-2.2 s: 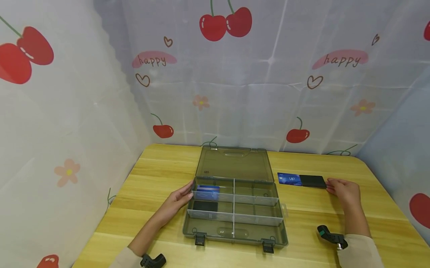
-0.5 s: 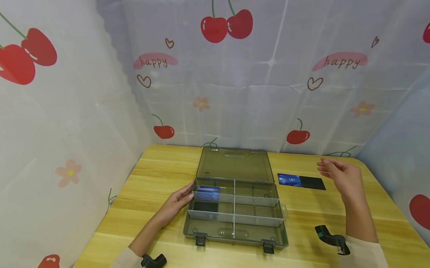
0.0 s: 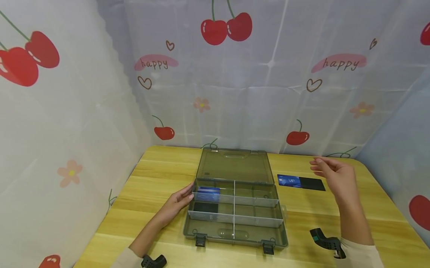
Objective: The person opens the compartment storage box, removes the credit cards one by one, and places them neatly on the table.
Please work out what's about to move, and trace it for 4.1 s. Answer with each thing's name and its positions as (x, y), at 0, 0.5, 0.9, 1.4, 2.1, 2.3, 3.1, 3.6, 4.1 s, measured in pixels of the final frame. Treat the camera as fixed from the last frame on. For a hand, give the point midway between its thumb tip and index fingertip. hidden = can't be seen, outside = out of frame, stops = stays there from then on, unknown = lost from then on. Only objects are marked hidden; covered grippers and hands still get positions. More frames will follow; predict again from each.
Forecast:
right hand: (318, 159) (308, 158) (300, 158) (288, 163) (267, 172) (261, 175) (240, 190) (232, 194) (223, 197)

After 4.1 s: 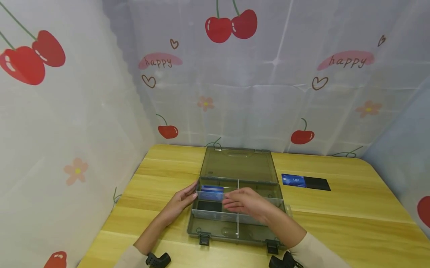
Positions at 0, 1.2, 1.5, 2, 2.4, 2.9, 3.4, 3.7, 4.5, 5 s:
right hand: (227, 196) (223, 197) (223, 196) (222, 196) (221, 196) (222, 197) (219, 197) (216, 198) stops

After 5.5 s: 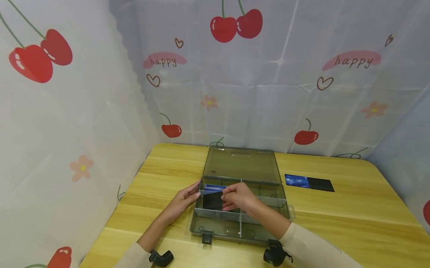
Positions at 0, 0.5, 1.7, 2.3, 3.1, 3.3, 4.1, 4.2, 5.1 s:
black card: (213, 202) (215, 201) (225, 195) (231, 192) (247, 190) (253, 189) (272, 185) (274, 185) (290, 180)
right hand: (223, 196) (226, 196) (238, 191) (246, 188) (263, 186) (269, 185) (287, 183) (289, 182) (305, 179)

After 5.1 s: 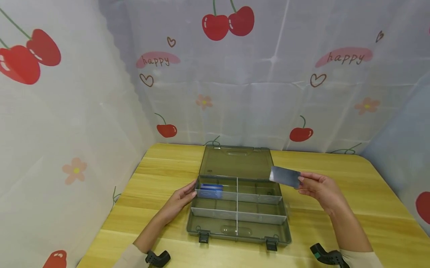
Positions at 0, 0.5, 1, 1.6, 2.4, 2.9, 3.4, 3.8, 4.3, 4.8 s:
black card: (285, 177) (291, 176) (297, 177) (300, 178) (302, 183) (301, 185) (300, 188) stops
right hand: (300, 175) (306, 175) (311, 176) (314, 178) (313, 182) (312, 185) (312, 187) stops

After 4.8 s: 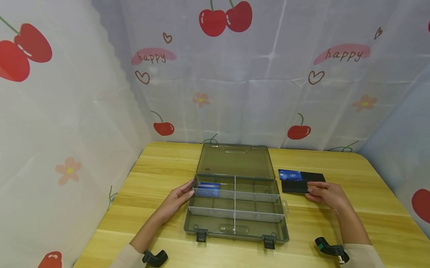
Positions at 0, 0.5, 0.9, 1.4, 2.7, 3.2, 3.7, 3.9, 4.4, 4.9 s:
right hand: (310, 187) (311, 187) (312, 187) (312, 187) (315, 180) (314, 173) (309, 172) (308, 172) (306, 172) (300, 171)

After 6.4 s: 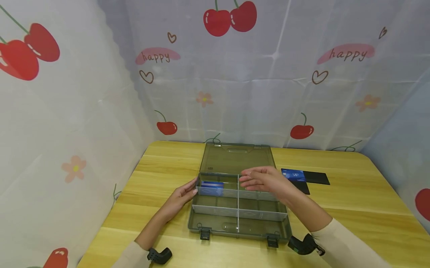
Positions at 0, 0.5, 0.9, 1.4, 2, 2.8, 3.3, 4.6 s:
right hand: (246, 173) (235, 170) (229, 171) (225, 176) (223, 177) (222, 181) (223, 181) (218, 178)

